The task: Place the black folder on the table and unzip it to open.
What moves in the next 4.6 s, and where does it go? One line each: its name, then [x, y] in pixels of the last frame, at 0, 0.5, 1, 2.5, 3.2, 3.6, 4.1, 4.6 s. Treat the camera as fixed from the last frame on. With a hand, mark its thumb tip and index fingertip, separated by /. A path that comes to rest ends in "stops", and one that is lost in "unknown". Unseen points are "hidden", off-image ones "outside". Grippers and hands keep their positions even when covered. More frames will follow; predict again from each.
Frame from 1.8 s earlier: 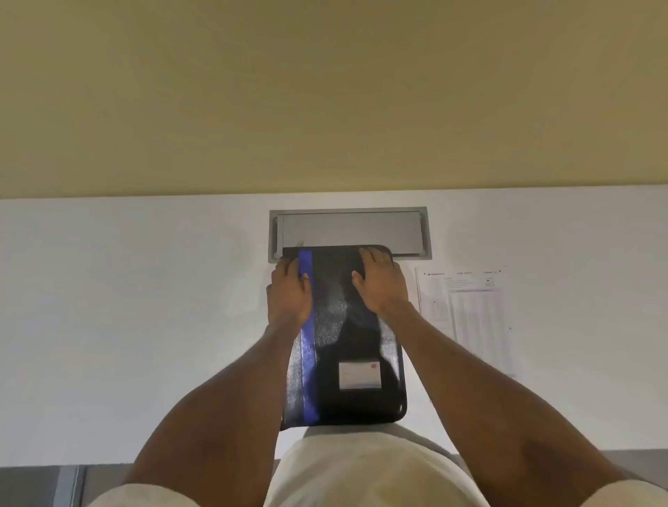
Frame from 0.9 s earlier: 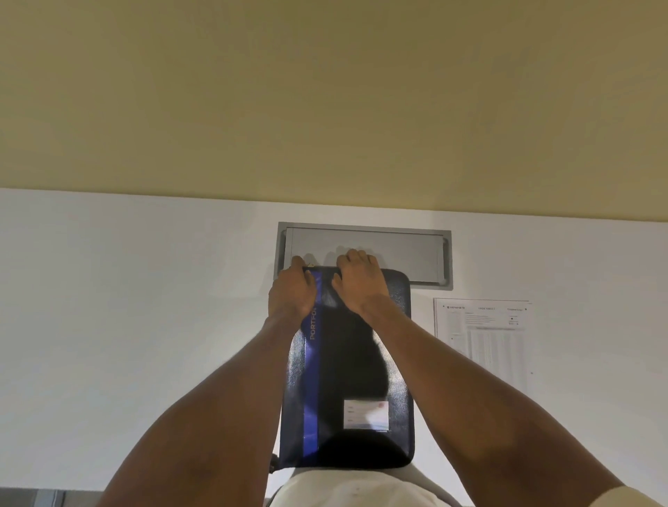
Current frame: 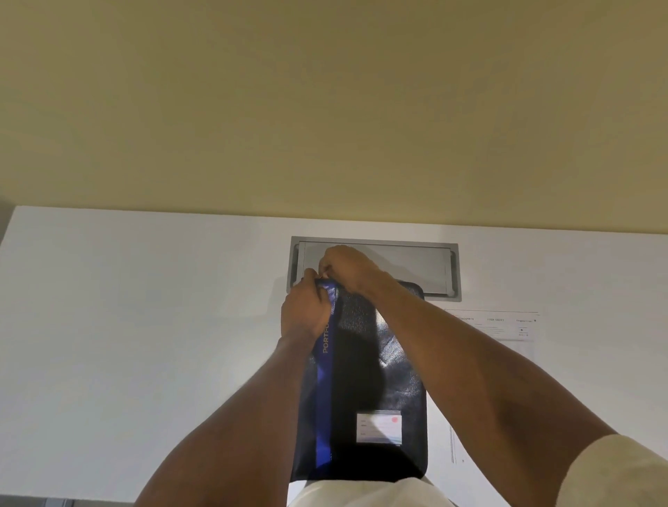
left hand: [318, 285]/[319, 284] [322, 283]/[315, 284] [332, 285]/[317, 282] [397, 466]/[388, 398] [377, 476]/[378, 414] [379, 479]/[377, 412] [378, 481]/[378, 413] [379, 483]/[382, 418]
right hand: [337, 277]/[331, 283] [390, 281]/[378, 281] [440, 300]/[428, 298] [440, 363]/[426, 357] [439, 426]/[433, 435] [427, 497]/[424, 483] [355, 506]/[355, 498] outside

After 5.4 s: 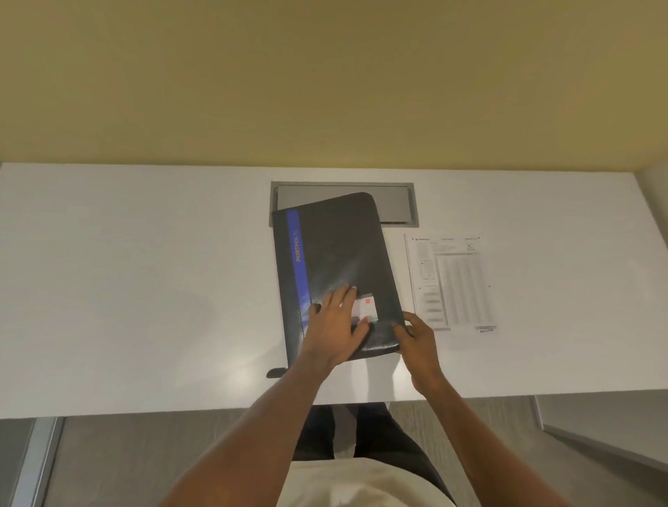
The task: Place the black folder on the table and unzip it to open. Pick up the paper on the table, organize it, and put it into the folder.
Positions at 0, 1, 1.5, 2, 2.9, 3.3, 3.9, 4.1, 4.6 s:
black zip folder with blue stripe: [337, 280] [288, 287] [276, 289] stops
left hand: [369, 315]/[354, 287] [224, 261]/[217, 219] [167, 285]/[148, 269] [182, 302]/[181, 300] [364, 273]/[348, 246] [420, 286]/[407, 260] [434, 273]/[411, 272] [432, 272]/[413, 279] [424, 280]/[427, 271]
right hand: [395, 321]/[395, 313] [312, 296]/[319, 265] [339, 324]/[338, 288] [341, 323]/[339, 285] [433, 274]/[442, 243] [483, 280]/[490, 256] [482, 285]/[491, 272] [486, 283]/[493, 271] [488, 282]/[493, 276]

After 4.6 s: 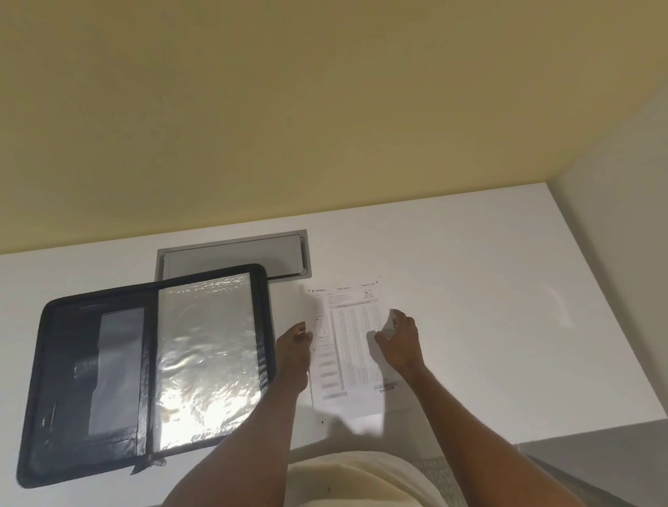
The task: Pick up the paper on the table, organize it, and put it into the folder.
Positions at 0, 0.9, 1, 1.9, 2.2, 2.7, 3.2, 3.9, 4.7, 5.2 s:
black zip folder with blue stripe: [152, 370] [152, 370] [152, 370] [152, 370] [152, 370] [152, 370] [152, 370] [161, 369] [157, 390] [157, 390]
stack of printed white paper sheets: [352, 347] [345, 331] [345, 320] [351, 312] [349, 315] [329, 322] [275, 340] [250, 313] [242, 316] [241, 289]
left hand: [310, 339]/[315, 327] [317, 309]/[321, 290] [318, 304]/[321, 288] [321, 319]/[322, 305] [321, 326]/[319, 311] [307, 329]/[307, 307] [215, 336]/[221, 324] [168, 288]/[172, 269] [177, 325]/[178, 315] [181, 317]/[182, 314]
right hand: [375, 334]/[387, 324] [372, 312]/[366, 300] [375, 305]/[369, 295] [372, 320]/[372, 311] [370, 324]/[370, 316] [361, 320]/[355, 307] [299, 331]/[293, 315] [263, 308]/[263, 300] [255, 310]/[254, 301] [253, 287]/[252, 284]

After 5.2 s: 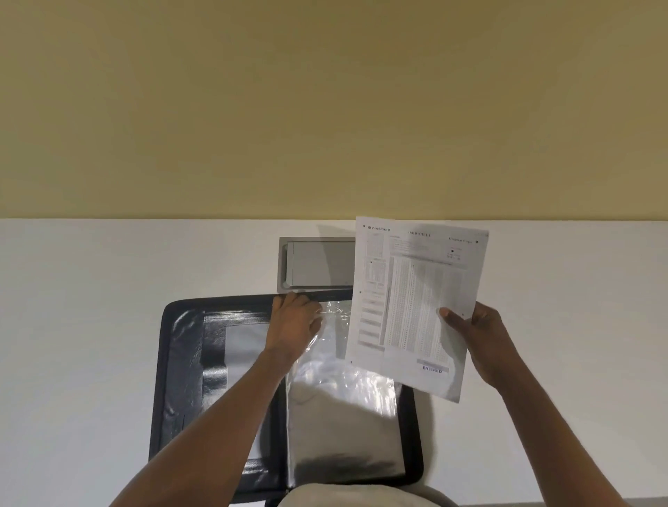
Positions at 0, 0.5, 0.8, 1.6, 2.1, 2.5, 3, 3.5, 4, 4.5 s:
stack of printed white paper sheets: [413, 306] [356, 240] [328, 260] [314, 235] [341, 226] [347, 231] [323, 246] [321, 254] [319, 255] [314, 257]
left hand: [316, 318]/[318, 315] [326, 330]/[329, 321] [327, 327]/[331, 320] [361, 336]/[362, 333] [336, 315]/[341, 311] [328, 328]/[333, 325] [329, 330]/[334, 320] [338, 329]/[340, 321] [381, 326]/[380, 332] [372, 344]/[377, 341]
right hand: [444, 312]/[437, 306] [391, 240]/[388, 243] [361, 249]/[354, 241] [343, 229]/[341, 216] [376, 221]/[372, 227] [381, 224]/[379, 229] [354, 236]/[351, 230] [347, 246]/[345, 237] [346, 251]/[342, 240] [339, 253]/[336, 242]

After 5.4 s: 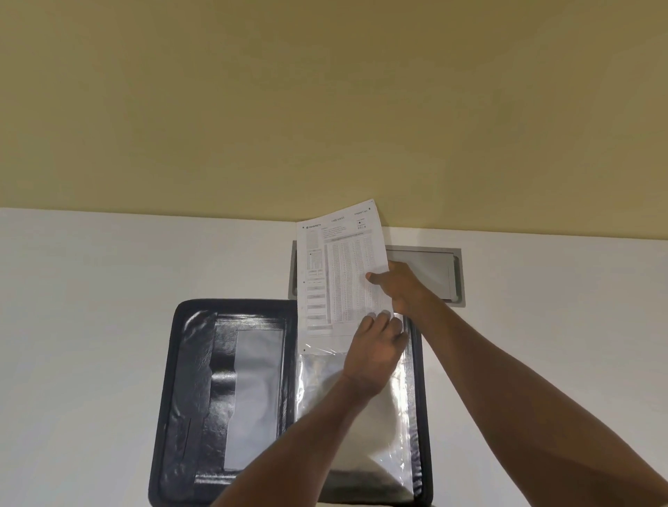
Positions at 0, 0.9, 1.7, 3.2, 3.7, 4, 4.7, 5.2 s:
stack of printed white paper sheets: [343, 279] [345, 312] [348, 337] [353, 400] [358, 413] stops
left hand: [391, 340]/[399, 340] [398, 332]/[403, 329] [393, 327]/[399, 327] [398, 317]/[402, 311] [335, 323]/[336, 309] [324, 316]/[325, 310] [338, 324]/[335, 327] [311, 327]/[319, 303]
right hand: [367, 276]/[367, 269] [372, 308]/[372, 297] [386, 289]/[390, 283] [359, 295]/[369, 306] [385, 329]/[394, 327] [403, 323]/[397, 325] [362, 360]/[359, 351] [384, 461]/[378, 428]

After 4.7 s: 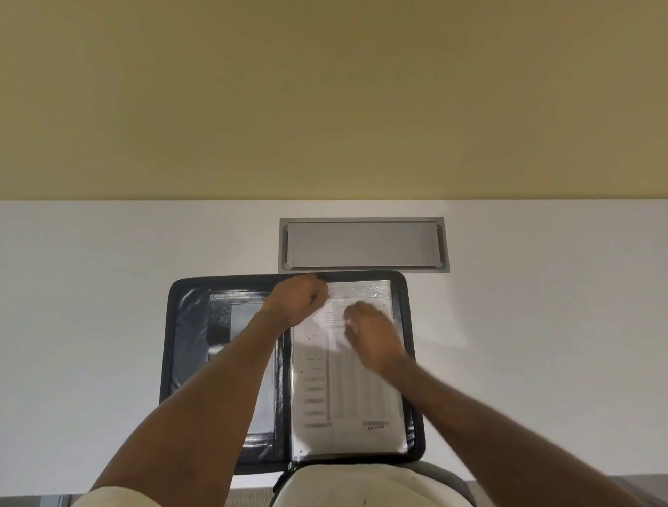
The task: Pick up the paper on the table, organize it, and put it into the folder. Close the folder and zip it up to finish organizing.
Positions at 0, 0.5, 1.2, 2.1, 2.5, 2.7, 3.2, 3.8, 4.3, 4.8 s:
black zip folder with blue stripe: [289, 369] [289, 369] [290, 367] [297, 399] [339, 413] [360, 411] [357, 377] [360, 365] [360, 366] [363, 360]
left hand: [326, 292]/[323, 297] [300, 297]/[307, 274] [187, 342]/[173, 335] [188, 323]/[185, 320] [271, 318]/[267, 312] [290, 333]/[297, 307] [344, 408]/[335, 361] [353, 404]/[343, 354] [349, 407]/[344, 362] [314, 464]/[311, 438]
right hand: [350, 323]/[347, 316] [376, 418]/[370, 388] [391, 429]/[397, 388] [301, 399]/[330, 352] [262, 426]/[282, 367] [287, 424]/[301, 369] [406, 401]/[405, 358] [404, 392]/[419, 362] [400, 398]/[412, 361] [346, 476]/[346, 479]

